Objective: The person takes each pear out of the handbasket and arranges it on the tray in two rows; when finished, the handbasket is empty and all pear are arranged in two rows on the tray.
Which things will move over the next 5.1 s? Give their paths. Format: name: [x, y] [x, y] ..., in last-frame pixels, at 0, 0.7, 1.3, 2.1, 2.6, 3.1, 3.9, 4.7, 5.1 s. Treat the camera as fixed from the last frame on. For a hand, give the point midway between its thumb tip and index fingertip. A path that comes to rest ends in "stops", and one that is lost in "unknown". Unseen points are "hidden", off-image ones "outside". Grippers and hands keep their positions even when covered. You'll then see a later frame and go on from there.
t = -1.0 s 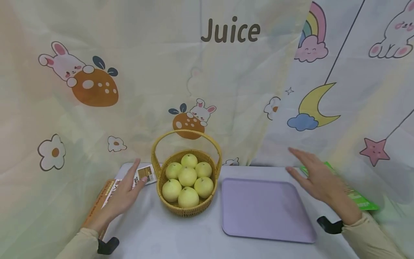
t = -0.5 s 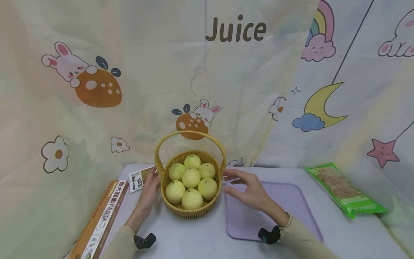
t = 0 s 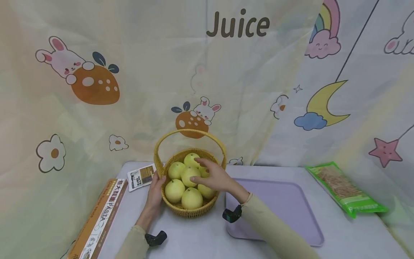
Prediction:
yellow-green pear: [190, 176] [190, 175] [189, 174] [196, 176] [219, 179] [237, 174] [244, 176] [240, 181] [239, 181]
right hand: [194, 170] [188, 174] [185, 175] [194, 176] [219, 180] [236, 174] [242, 176] [238, 181] [238, 180]

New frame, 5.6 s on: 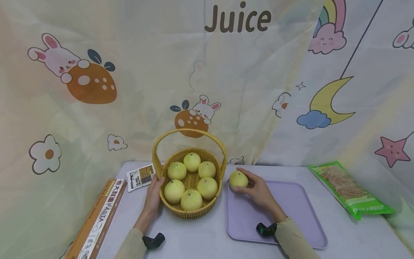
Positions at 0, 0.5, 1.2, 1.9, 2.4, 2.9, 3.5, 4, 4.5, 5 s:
right hand: [238, 179] [238, 179] [240, 177] [231, 176] [208, 182] [198, 183] [196, 184] [199, 189] [200, 191] [202, 192]

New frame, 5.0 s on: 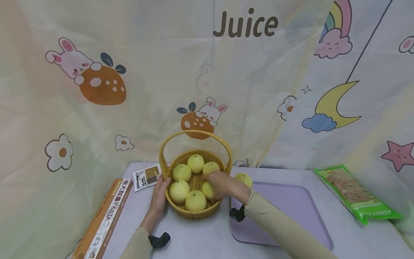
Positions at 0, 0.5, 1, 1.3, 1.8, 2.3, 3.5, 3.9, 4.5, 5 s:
yellow-green pear: [209, 189] [209, 188] [203, 182] [204, 182] [217, 181] [238, 171] [270, 163] [269, 173] [265, 181] [263, 185]
right hand: [207, 193] [207, 191] [198, 184] [198, 184] [212, 181] [235, 171] [268, 160] [267, 169] [263, 178] [261, 181]

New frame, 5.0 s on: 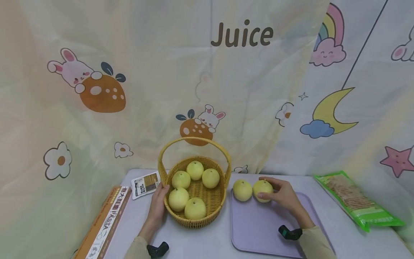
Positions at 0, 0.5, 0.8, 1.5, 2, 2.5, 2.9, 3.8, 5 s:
right hand: [261, 187] [261, 188] [261, 188] [261, 190] [261, 190] [263, 189] [266, 177] [197, 206] [189, 212]

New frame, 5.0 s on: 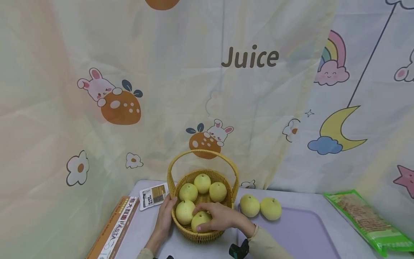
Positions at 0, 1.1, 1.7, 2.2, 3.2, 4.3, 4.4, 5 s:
yellow-green pear: [202, 222] [206, 212] [212, 205] [215, 197] [222, 205] [269, 199] [273, 199] [299, 196]
right hand: [196, 224] [198, 210] [206, 199] [212, 188] [218, 201] [266, 196] [271, 195] [297, 190]

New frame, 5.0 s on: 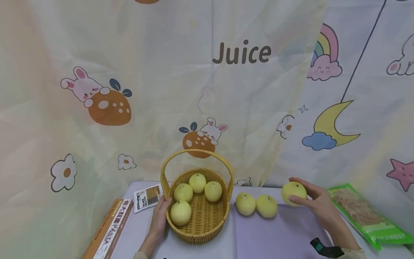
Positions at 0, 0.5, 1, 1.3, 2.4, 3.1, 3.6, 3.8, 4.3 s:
yellow-green pear: [294, 194] [293, 205] [292, 208] [290, 208] stops
right hand: [292, 187] [291, 198] [289, 203] [287, 202] [287, 201] [286, 179] [207, 205] [191, 208] [180, 205]

